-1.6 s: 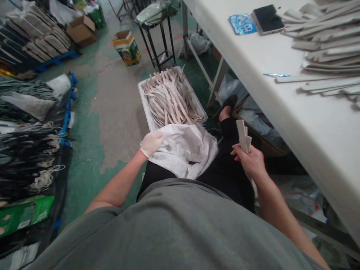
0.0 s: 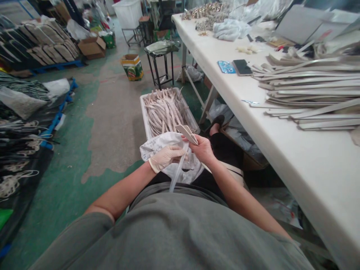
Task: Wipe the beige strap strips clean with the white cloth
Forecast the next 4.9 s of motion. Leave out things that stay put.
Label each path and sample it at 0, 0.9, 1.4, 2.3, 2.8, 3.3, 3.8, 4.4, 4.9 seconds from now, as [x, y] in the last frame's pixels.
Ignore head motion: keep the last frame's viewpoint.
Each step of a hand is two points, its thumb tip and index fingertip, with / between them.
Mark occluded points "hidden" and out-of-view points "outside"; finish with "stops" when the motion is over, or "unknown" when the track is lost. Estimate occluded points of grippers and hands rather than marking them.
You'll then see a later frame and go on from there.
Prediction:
bunch of beige strap strips: [189, 136] [187, 137] [196, 129] [188, 146] [187, 164] [184, 164] [185, 163] [176, 156] [175, 158]
clear plastic sleeve: [179, 167] [173, 170] [187, 159] [92, 119] [168, 159] [169, 159] [168, 156] [162, 158] [138, 152]
left hand: [187, 153]/[185, 155] [187, 156]/[181, 158] [187, 173]/[189, 177] [29, 95]/[58, 98] [160, 150]/[162, 153] [163, 150]/[165, 153] [165, 150]/[166, 153] [162, 152]/[164, 155] [154, 153]/[157, 156]
right hand: [188, 143]/[183, 140] [184, 148]/[187, 151] [192, 142]/[192, 143] [189, 149]/[184, 155] [183, 172]/[188, 175] [180, 170]/[184, 172] [180, 168]/[185, 171] [172, 164]/[176, 167] [169, 163]/[177, 168]

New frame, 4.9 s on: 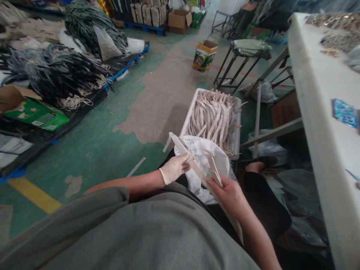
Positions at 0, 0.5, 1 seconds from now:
bunch of beige strap strips: [213, 174] [202, 165] [207, 169]
left hand: [192, 154]/[192, 157] [195, 158]/[198, 163] [196, 156]/[197, 160]
right hand: [204, 175]/[208, 184] [198, 170]/[201, 179] [202, 175]/[203, 184]

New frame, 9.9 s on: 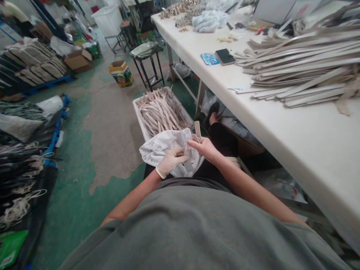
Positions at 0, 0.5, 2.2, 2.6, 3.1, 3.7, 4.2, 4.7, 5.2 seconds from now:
bunch of beige strap strips: [197, 134] [188, 138] [189, 158] [191, 154] [183, 157] [187, 159] [186, 163] [174, 157] [174, 154]
clear plastic sleeve: [187, 146] [191, 161] [79, 135] [174, 164] [174, 163] [170, 156] [167, 158] [154, 157] [135, 162]
left hand: [190, 158]/[190, 151] [189, 148]/[188, 146] [51, 119]/[58, 110] [161, 157]/[162, 156] [167, 156]/[167, 158] [162, 153]/[160, 155] [161, 151]/[159, 155] [161, 157]/[160, 159] [148, 159]/[151, 160]
right hand: [187, 142]/[191, 147] [184, 144]/[188, 146] [184, 151]/[183, 159] [185, 158]/[187, 167] [177, 161]/[180, 170] [181, 164]/[187, 171] [182, 167]/[188, 174] [171, 164]/[179, 170] [167, 160]/[175, 165]

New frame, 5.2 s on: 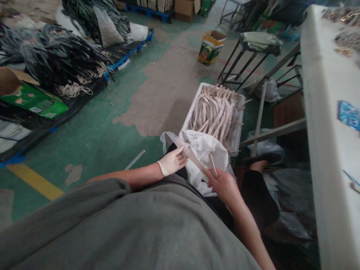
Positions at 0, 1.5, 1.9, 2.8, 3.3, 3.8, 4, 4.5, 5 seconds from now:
bunch of beige strap strips: [213, 169] [204, 161] [208, 163] [217, 181] [253, 185] [270, 162] [246, 163] [300, 180] [272, 173]
clear plastic sleeve: [173, 140] [183, 145] [187, 146] [188, 155] [185, 163] [206, 199] [226, 188] [210, 186] [210, 187]
single beige strap strip: hidden hidden hidden hidden [190, 178] [227, 185] [228, 176] [223, 176] [224, 178]
left hand: [184, 148]/[185, 150] [196, 155]/[195, 158] [198, 154]/[196, 156] [197, 164]/[202, 166] [183, 124]/[186, 123] [222, 181]/[218, 181] [236, 182]/[231, 175] [238, 184]/[222, 185] [235, 185]/[219, 188]
right hand: [202, 167]/[203, 177] [200, 165]/[202, 176] [202, 166]/[202, 175] [203, 173]/[198, 170] [235, 178]/[221, 179] [255, 159]/[234, 154] [240, 163]/[225, 159] [269, 166]/[254, 158] [253, 171]/[247, 168]

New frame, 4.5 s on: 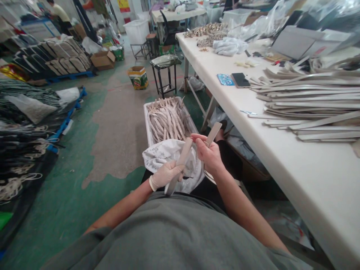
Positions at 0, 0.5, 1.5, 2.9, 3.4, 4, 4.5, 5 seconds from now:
bunch of beige strap strips: [213, 136] [200, 142] [237, 143] [217, 162] [212, 162] [191, 150] [186, 144] [190, 134]
clear plastic sleeve: [173, 182] [173, 182] [181, 175] hidden hidden hidden hidden hidden
clear plastic sleeve: hidden hidden hidden hidden hidden [169, 187] [176, 149] [177, 173]
single beige strap strip: [178, 167] [178, 167] [189, 169] hidden hidden hidden hidden hidden
left hand: [186, 165]/[185, 173] [185, 168]/[184, 178] [172, 165]/[172, 174] unknown
right hand: [193, 140]/[188, 139] [189, 149]/[188, 149] [219, 144]/[218, 148] [208, 161]/[204, 163] [206, 162]/[202, 163] [181, 151]/[178, 159] [179, 147]/[183, 155] [185, 140]/[188, 148]

